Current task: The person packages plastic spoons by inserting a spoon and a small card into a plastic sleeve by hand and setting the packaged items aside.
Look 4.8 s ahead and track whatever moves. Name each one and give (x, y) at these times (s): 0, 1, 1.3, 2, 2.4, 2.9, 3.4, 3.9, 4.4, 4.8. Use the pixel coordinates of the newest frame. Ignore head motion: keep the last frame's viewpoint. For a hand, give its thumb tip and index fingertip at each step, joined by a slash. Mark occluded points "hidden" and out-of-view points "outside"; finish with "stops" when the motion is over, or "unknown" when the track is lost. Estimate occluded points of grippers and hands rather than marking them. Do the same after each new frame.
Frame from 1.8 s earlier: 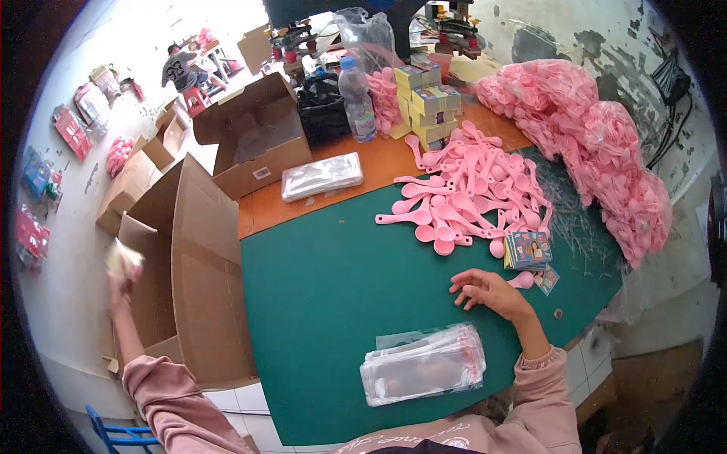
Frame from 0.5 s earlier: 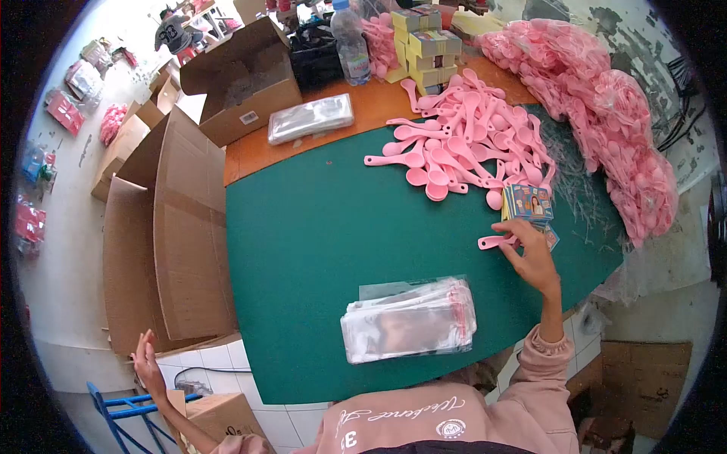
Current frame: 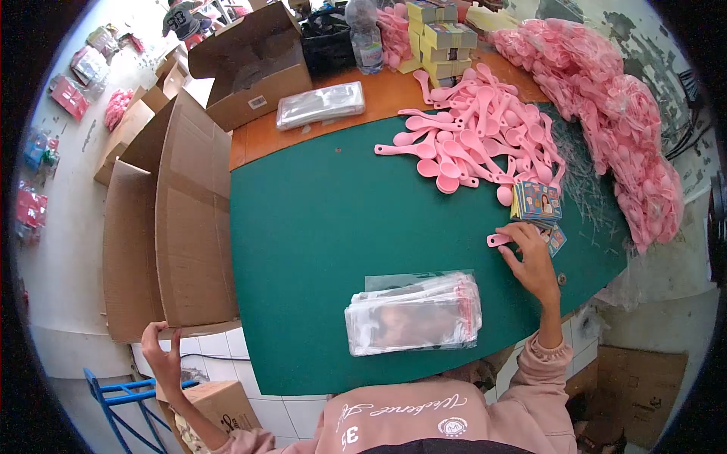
pink plastic spoon: (510, 237) (507, 239) (509, 239) (507, 242) (507, 241) (492, 241) (470, 217) (476, 201) (453, 220) (416, 242)
clear plastic sleeve: hidden hidden hidden hidden hidden hidden (417, 295) (415, 247) (425, 245) (417, 242)
left hand: (183, 337)/(168, 330) (198, 362)/(191, 373) (180, 321)/(165, 327) (174, 317)/(164, 316) (170, 314)/(151, 305) (217, 286)/(207, 272) (444, 283)/(443, 271) (424, 226)/(419, 213) (440, 221)/(439, 203) (435, 214)/(445, 223)
right hand: (502, 251)/(502, 233) (497, 253)/(495, 234) (495, 255)/(495, 236) (496, 253)/(494, 235) (495, 255)/(495, 237) (490, 251)/(486, 231) (483, 198)/(477, 183) (504, 194)/(502, 182) (477, 206)/(482, 187) (471, 221)/(466, 197)

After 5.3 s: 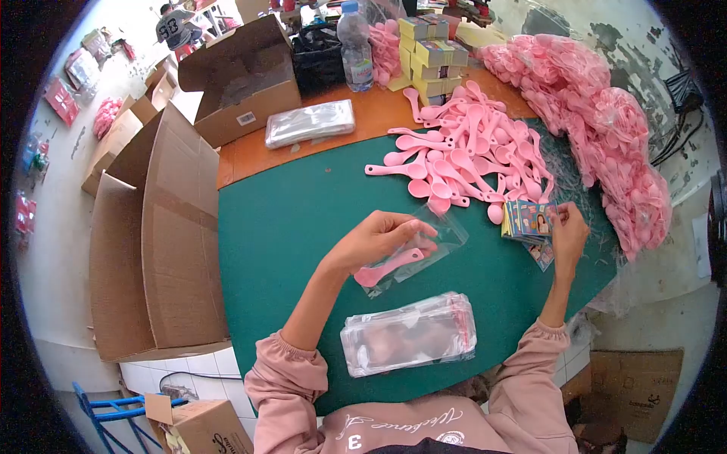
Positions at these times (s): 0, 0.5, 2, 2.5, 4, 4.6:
pink plastic spoon: (387, 267) (392, 272) (396, 224) (395, 231) stops
clear plastic sleeve: (409, 252) (408, 265) (387, 228) (389, 234) (394, 226) (392, 224)
picture card with yellow back: (536, 218) (458, 243) (384, 211) (388, 218) stops
left hand: (420, 222)/(432, 234) (426, 237)/(430, 244) (382, 272)/(369, 237) (380, 260)/(369, 229) (382, 255)/(375, 251) (378, 259)/(377, 234)
right hand: (553, 212)/(560, 209) (483, 230)/(489, 227) (398, 282)/(397, 271) (404, 291)/(409, 280) (416, 246)/(421, 245) (412, 242)/(413, 234)

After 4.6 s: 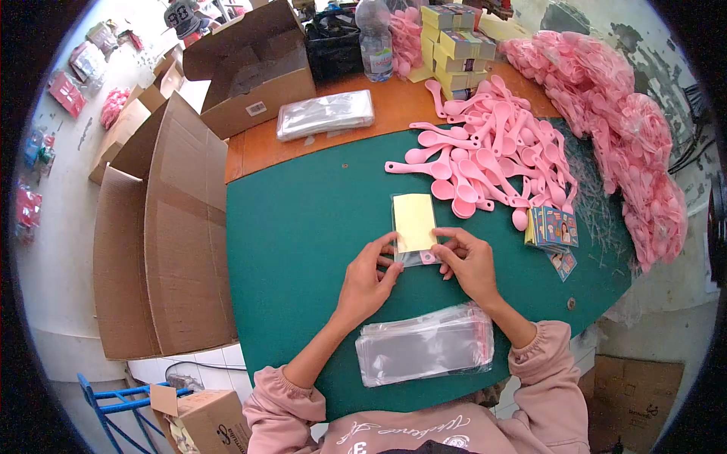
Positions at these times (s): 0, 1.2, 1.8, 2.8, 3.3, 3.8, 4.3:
pink plastic spoon: (423, 235) (315, 180) stops
clear plastic sleeve: (415, 229) (308, 181) stops
picture card with yellow back: (415, 222) (305, 173) stops
pink plastic spoon: hidden (469, 210) (494, 194) (433, 259) (393, 276) (395, 277) (401, 289)
clear plastic sleeve: hidden (422, 379) (424, 377) (412, 280) (412, 265) (416, 265) (418, 278)
picture card with yellow back: hidden hidden hidden hidden hidden (559, 216) (471, 260)
left hand: (397, 265)/(397, 238) (459, 351)/(461, 312) (451, 380)/(455, 371) (428, 256)/(435, 243) (412, 227)/(428, 241) (419, 236)/(428, 244) (434, 255)/(438, 256)
right hand: (435, 248)/(436, 239) (468, 213)/(457, 201) (489, 200)/(497, 173) (455, 242)/(462, 215) (532, 212)/(520, 202) (578, 211)/(586, 209) (485, 250)/(485, 242)

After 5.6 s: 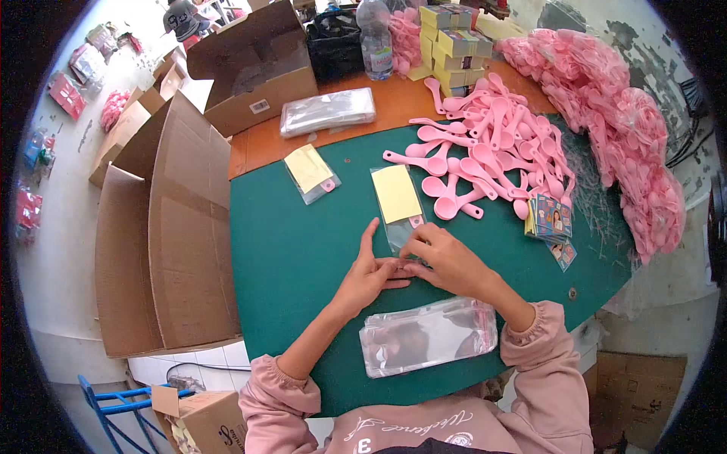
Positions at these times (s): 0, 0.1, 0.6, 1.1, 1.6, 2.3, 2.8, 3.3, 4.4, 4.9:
pink plastic spoon: (408, 202) (407, 201) (408, 214) (408, 209) (406, 218) (406, 220) (357, 197) (331, 180) stops
pink plastic spoon: (408, 202) (407, 201) (408, 214) (408, 208) (406, 218) (406, 219) (357, 197) (331, 180) stops
clear plastic sleeve: (400, 209) (400, 209) (401, 220) (402, 217) (397, 217) (396, 217) (354, 193) (326, 177) stops
picture card with yellow back: (396, 193) (396, 193) (400, 204) (398, 201) (396, 209) (395, 211) (355, 187) (330, 171) stops
pink plastic spoon: hidden hidden hidden hidden hidden hidden (457, 197) (458, 199) (485, 253) (464, 237)
clear plastic sleeve: hidden hidden hidden hidden hidden hidden hidden hidden (429, 321) (420, 298)
left hand: (396, 258)/(375, 221) (394, 259)/(375, 224) (393, 250)/(391, 223) (389, 247)/(402, 245) (389, 260)/(382, 250) (384, 248)/(378, 240) (334, 226)/(327, 197) (438, 292)/(433, 270) (445, 300)/(443, 294) (437, 272)/(434, 250)
right hand: (410, 272)/(407, 255) (407, 270)/(405, 257) (427, 278)/(430, 272) (465, 250)/(459, 200) (420, 250)/(423, 245) (420, 238)/(422, 226) (463, 198)/(454, 184) (472, 203)/(465, 191) (494, 219)/(493, 213) (485, 211)/(486, 206)

